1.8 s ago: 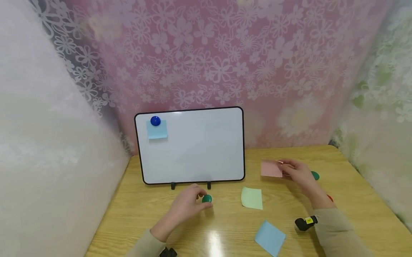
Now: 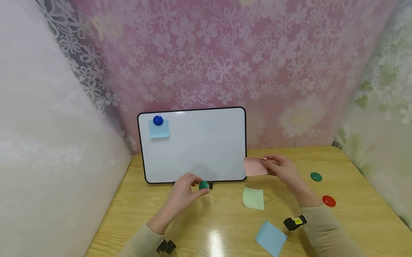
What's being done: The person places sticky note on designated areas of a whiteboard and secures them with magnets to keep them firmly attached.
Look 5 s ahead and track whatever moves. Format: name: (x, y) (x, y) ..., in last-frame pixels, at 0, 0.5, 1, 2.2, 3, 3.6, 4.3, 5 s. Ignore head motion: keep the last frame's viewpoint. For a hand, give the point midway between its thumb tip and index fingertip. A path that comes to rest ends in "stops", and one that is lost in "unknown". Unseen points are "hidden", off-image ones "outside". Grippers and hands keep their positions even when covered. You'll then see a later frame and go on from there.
round green magnet: (203, 186) (203, 176) (200, 169) (194, 164) (187, 150) (188, 143) (189, 141) (184, 127)
pink sticky note: (255, 166) (233, 160) (221, 155) (208, 150) (198, 141) (195, 137) (194, 135) (192, 131)
left hand: (211, 188) (211, 178) (208, 171) (201, 166) (195, 152) (195, 144) (196, 142) (190, 128)
right hand: (265, 159) (245, 154) (234, 150) (220, 145) (209, 135) (205, 131) (205, 129) (201, 124)

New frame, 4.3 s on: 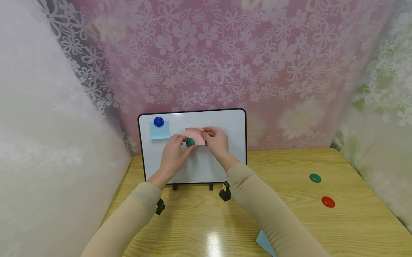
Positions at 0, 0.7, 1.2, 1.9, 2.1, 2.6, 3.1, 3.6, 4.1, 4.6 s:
round green magnet: (190, 142) (184, 128) (188, 124) (189, 123) stops
left hand: (197, 143) (191, 129) (194, 125) (195, 123) stops

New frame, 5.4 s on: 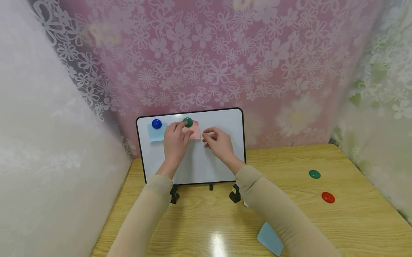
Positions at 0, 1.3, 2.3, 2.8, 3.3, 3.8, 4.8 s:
light green sticky note: (245, 203) (245, 203) (245, 203) (245, 203) (245, 203) (245, 203) (256, 196)
left hand: (195, 127) (210, 155) (240, 184) (246, 187) (248, 188) (248, 190) (249, 192)
right hand: (207, 134) (238, 152) (271, 172) (294, 174) (308, 179) (317, 182) (325, 194)

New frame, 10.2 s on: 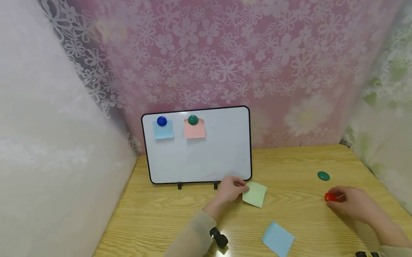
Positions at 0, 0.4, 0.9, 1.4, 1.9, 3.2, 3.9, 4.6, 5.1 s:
light green sticky note: (255, 194) (255, 194) (252, 199) (249, 197) (244, 190) (232, 187) (230, 183) (226, 171) (228, 164)
round red magnet: (330, 197) (322, 192) (309, 188) (300, 184) (291, 182) (266, 178) (262, 175) (254, 174) (248, 172)
left hand: (252, 187) (252, 187) (250, 190) (247, 190) (242, 184) (228, 181) (226, 178) (224, 166) (226, 159)
right hand: (329, 198) (321, 192) (308, 188) (300, 186) (292, 183) (269, 179) (265, 177) (257, 175) (251, 173)

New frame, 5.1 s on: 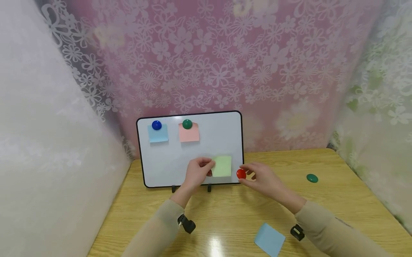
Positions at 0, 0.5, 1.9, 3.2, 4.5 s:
light green sticky note: (221, 166) (221, 162) (223, 149) (222, 136) (219, 133)
round red magnet: (241, 173) (239, 169) (231, 144) (225, 127) (222, 124)
left hand: (219, 161) (219, 157) (222, 144) (221, 130) (217, 127)
right hand: (244, 175) (242, 171) (234, 144) (228, 127) (225, 125)

